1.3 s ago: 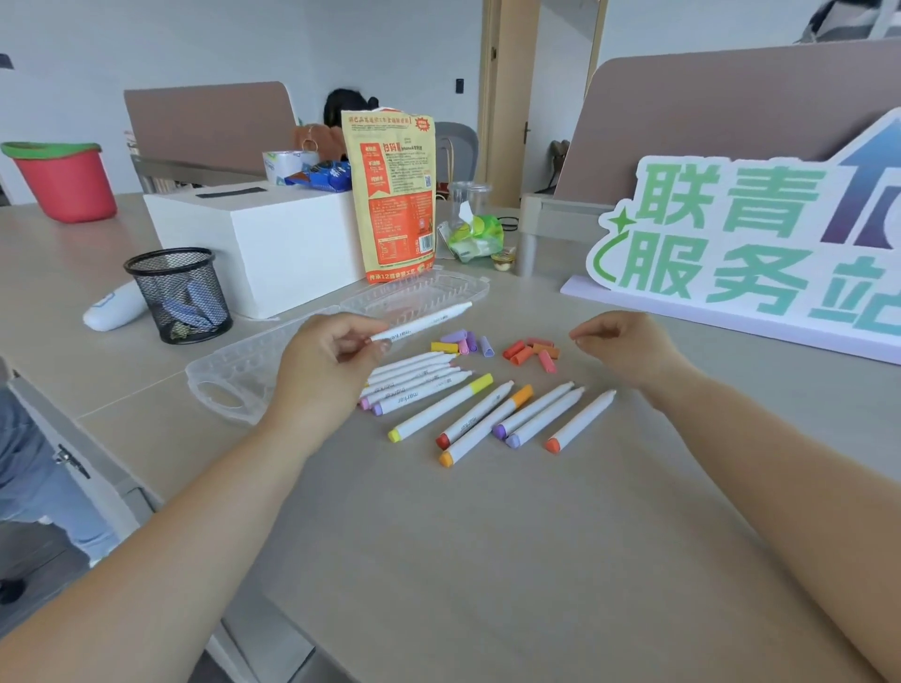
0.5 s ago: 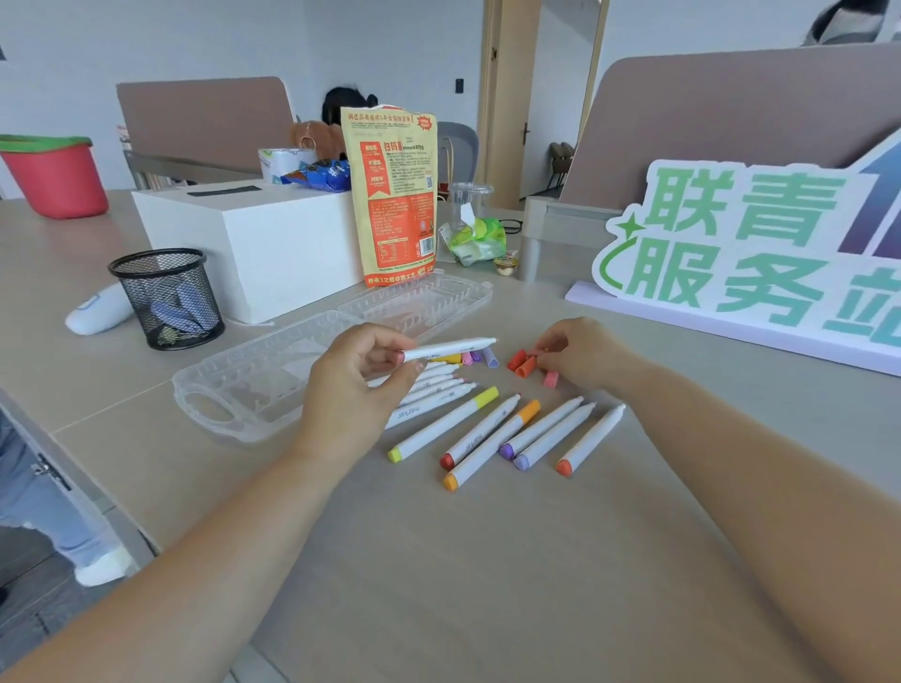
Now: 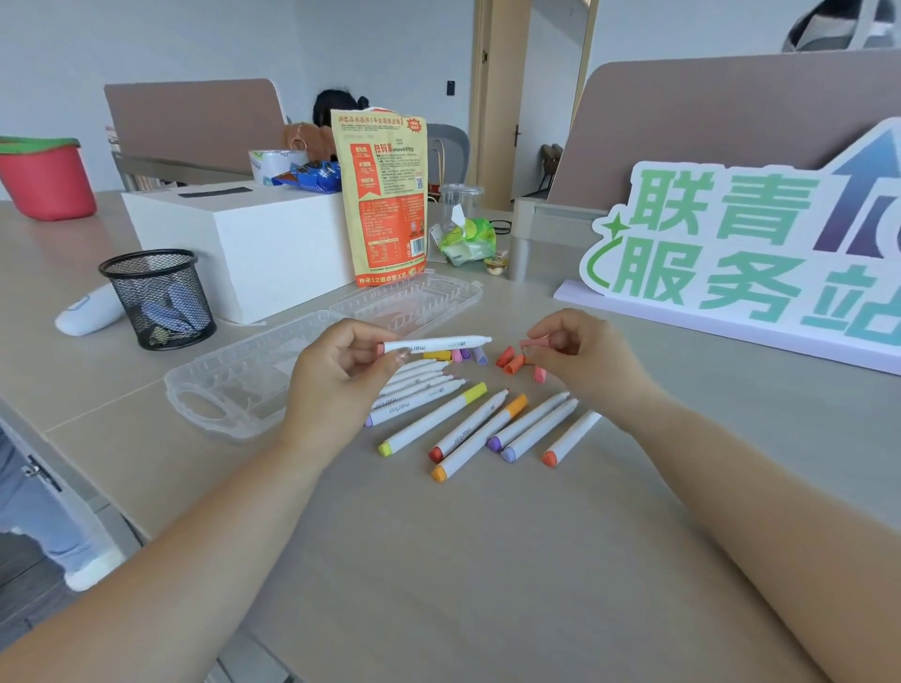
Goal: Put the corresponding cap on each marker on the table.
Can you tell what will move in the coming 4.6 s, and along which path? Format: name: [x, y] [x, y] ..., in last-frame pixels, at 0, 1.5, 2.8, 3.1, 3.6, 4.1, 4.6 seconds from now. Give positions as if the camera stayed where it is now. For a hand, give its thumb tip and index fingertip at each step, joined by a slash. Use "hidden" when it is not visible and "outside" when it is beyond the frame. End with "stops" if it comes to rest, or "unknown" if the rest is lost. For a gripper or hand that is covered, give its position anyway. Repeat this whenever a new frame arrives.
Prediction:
white marker with dusty pink end: [434, 344] [444, 356] [441, 414] stops
dusty pink cap: [535, 342] [505, 351] [488, 391] stops
white marker with red end: [469, 425] [469, 425] [469, 425] [472, 421] [459, 380] [444, 358] [436, 357]
red cap: [505, 358] [505, 358] [505, 358] [509, 358] [515, 358] [521, 359] [520, 344]
left hand: [398, 354]/[397, 342] [408, 361]/[412, 351] [454, 432]/[458, 420] [446, 437]/[450, 423] [430, 394]/[423, 393] [410, 371]/[416, 365] [404, 366]/[407, 359]
right hand: [530, 345]/[531, 334] [499, 350]/[486, 347] [519, 348]/[499, 341] [511, 354]/[494, 364] [530, 368]/[512, 362] [526, 350]/[521, 354] [520, 348]/[510, 340]

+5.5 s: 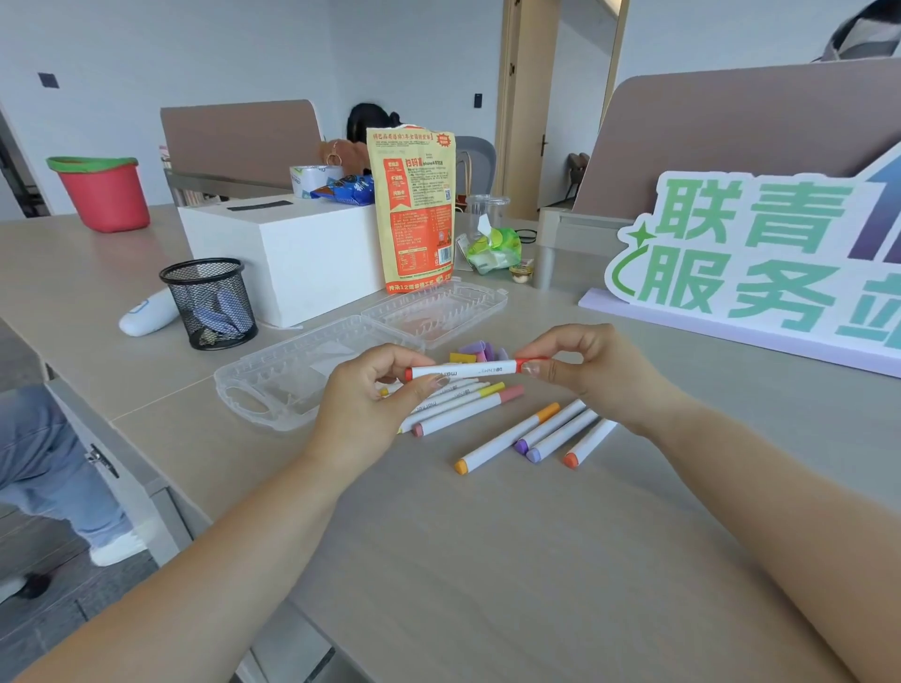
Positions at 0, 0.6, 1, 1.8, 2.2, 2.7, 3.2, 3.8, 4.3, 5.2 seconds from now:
white marker with red end: [465, 369] [477, 419] stops
red cap: [525, 365] [532, 403] stops
white marker with purple end: [550, 424] [550, 424] [550, 424] [550, 424] [568, 429] [458, 367] [413, 340] [446, 341] [491, 369] [499, 394]
purple cap: [489, 354] [489, 354] [489, 354] [489, 354] [489, 354] [489, 354] [489, 354] [575, 354] [582, 360] [567, 386]
left hand: [438, 375]/[438, 366] [427, 376]/[436, 384] [493, 479]/[478, 438] [499, 439]/[494, 419] [548, 447]/[542, 431] [422, 383]/[418, 382] [377, 361]/[375, 350] [409, 360]/[409, 350] [447, 378]/[454, 368] [463, 400]/[466, 394]
right hand: [519, 362]/[513, 361] [530, 391]/[516, 391] [597, 352]/[586, 352] [601, 350]/[590, 351] [623, 364]/[612, 362] [588, 353]/[580, 354] [484, 359]/[480, 361] [564, 364]/[561, 345] [574, 368]/[567, 359] [561, 395]/[555, 389]

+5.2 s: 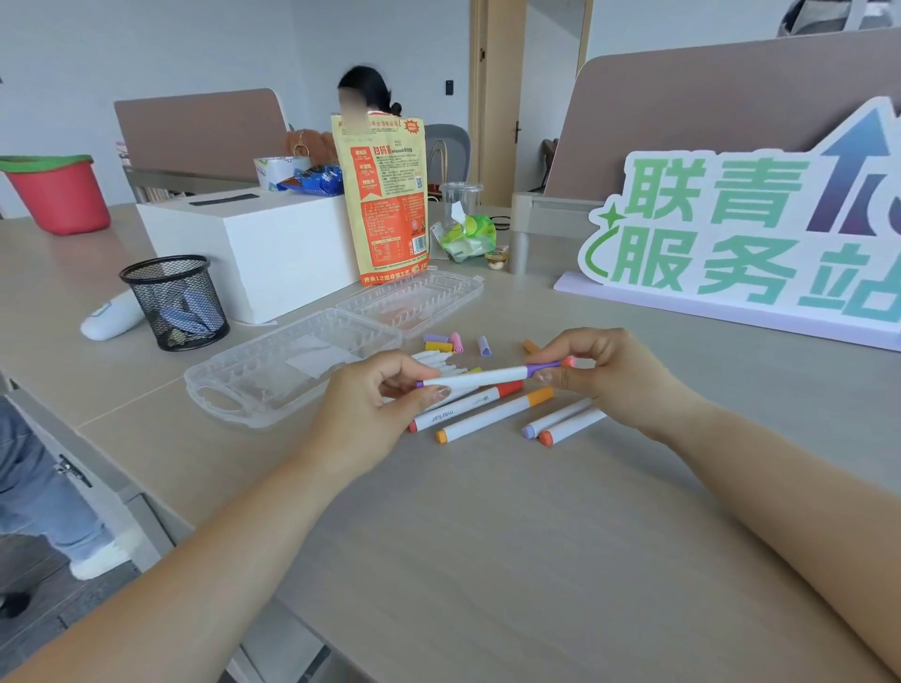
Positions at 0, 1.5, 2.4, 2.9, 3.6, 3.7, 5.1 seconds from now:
white marker with purple end: [476, 379] hidden [493, 422] stops
purple cap: [542, 368] hidden [545, 398] stops
white marker with periwinkle end: [560, 415] [557, 403] [416, 339] [429, 345] [449, 358] [454, 361] hidden
periwinkle cap: [484, 346] [484, 346] [497, 345] [503, 334] [510, 344] [516, 343] [573, 412]
white marker with red-orange end: [574, 424] [574, 424] [574, 424] [574, 424] [574, 424] [574, 424] [614, 418]
left hand: [439, 387]/[442, 380] [512, 413]/[507, 412] [373, 354]/[370, 350] [378, 356]/[378, 349] [399, 373]/[400, 371] [410, 378]/[409, 378] [570, 420]/[559, 420]
right hand: [536, 377]/[530, 371] [591, 337]/[579, 344] [493, 343]/[506, 346] [511, 331]/[500, 334] [505, 347]/[499, 345] [512, 345]/[505, 342] [626, 348]/[617, 351]

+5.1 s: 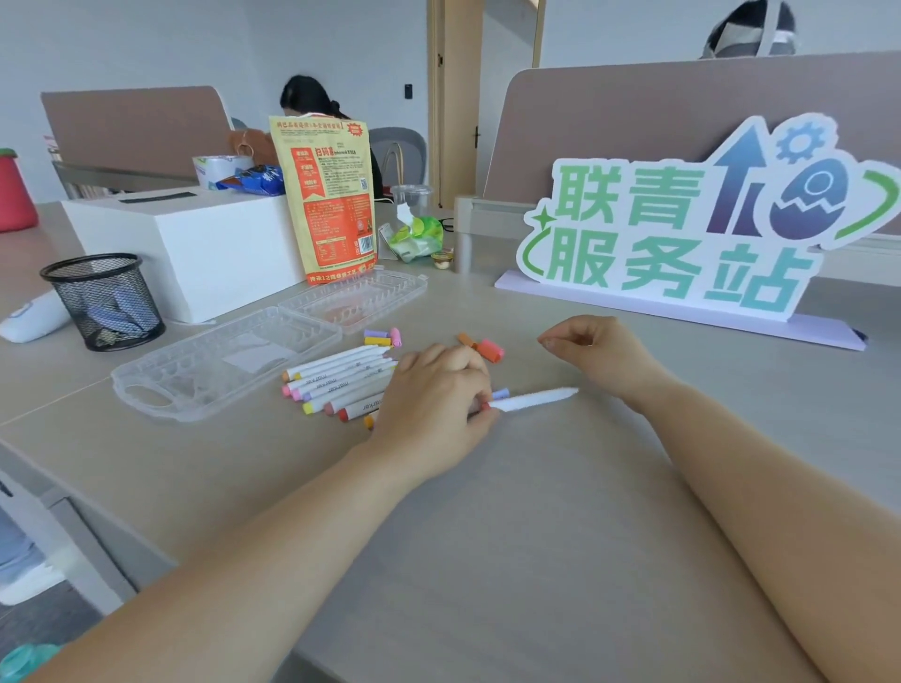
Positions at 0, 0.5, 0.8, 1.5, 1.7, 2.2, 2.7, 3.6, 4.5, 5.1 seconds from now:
white marker with red-orange end: [529, 400] [421, 339] [420, 347] [416, 342] [425, 351] [416, 341] [420, 351] [445, 398] [441, 408] [441, 408]
red-orange cap: [487, 352] [487, 352] [496, 361] [509, 351] [496, 345] [492, 345] [490, 349] [501, 384] stops
left hand: [490, 403]/[481, 404] [378, 358]/[374, 353] [378, 362]/[375, 353] [378, 356]/[375, 347] [382, 354]/[380, 346] [371, 346]/[369, 340] [380, 354]/[378, 343] [423, 410]/[403, 403] [330, 368]/[337, 364] [330, 381]/[322, 379]
right hand: [546, 338]/[539, 340] [497, 345]/[480, 335] [498, 355]/[500, 355] [500, 353]/[500, 349] [487, 352]/[487, 347] [481, 359]/[480, 347] [471, 356]/[462, 351] [491, 390]/[477, 380] [476, 320]/[470, 324] [401, 317]/[399, 326]

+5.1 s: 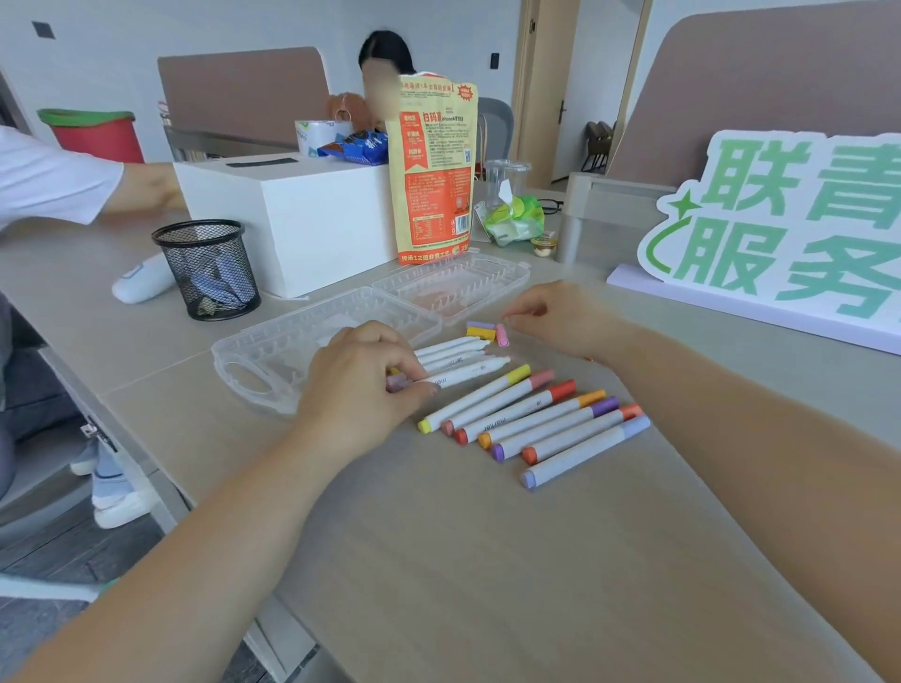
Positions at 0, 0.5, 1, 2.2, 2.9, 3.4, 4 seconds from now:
white marker with lilac end: [462, 373] [428, 341] [415, 330] [459, 348] [460, 357] [469, 392] [469, 392]
lilac cap: [481, 324] [494, 330] [506, 336] [528, 338] [525, 342] [521, 367] [521, 367]
left hand: [438, 382]/[429, 380] [411, 343]/[405, 333] [399, 335]/[396, 327] [428, 359]/[427, 348] [444, 365]/[446, 356] [403, 373]/[416, 370] [422, 378]/[432, 384]
right hand: [514, 313]/[509, 322] [492, 324]/[481, 324] [505, 330]/[502, 327] [539, 319]/[533, 325] [535, 327]/[529, 334] [528, 341]/[520, 357] [554, 331]/[535, 331]

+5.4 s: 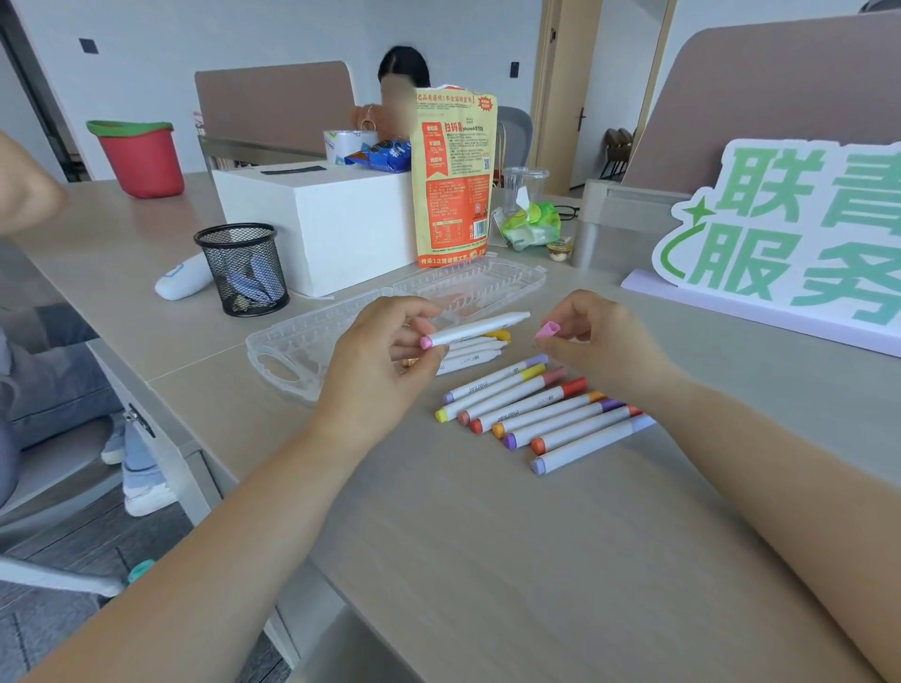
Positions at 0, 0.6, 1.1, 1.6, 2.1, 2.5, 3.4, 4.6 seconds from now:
white marker with bright pink end: [476, 330] [480, 329] [472, 339] [462, 351] [467, 372] stops
bright pink cap: [548, 331] [553, 315] [538, 335] [518, 347] [519, 356] stops
white marker with coral end: [456, 346] [456, 346] [456, 346] [456, 346] [456, 346] [453, 347] [468, 330] [474, 344]
coral cap: hidden hidden hidden hidden hidden [632, 361] [572, 316] [539, 340]
left hand: [438, 349]/[440, 312] [438, 348]/[442, 311] [441, 348]/[444, 319] [438, 353]/[435, 325] [404, 373]/[421, 354] [415, 367]/[412, 362] [416, 344]/[424, 314] [433, 349]/[446, 322]
right hand: [539, 334]/[547, 331] [550, 323]/[541, 310] [541, 333]/[522, 327] [542, 333]/[518, 327] [559, 338]/[541, 337] [628, 315]/[606, 312] [566, 317]/[566, 312] [538, 339]/[527, 337]

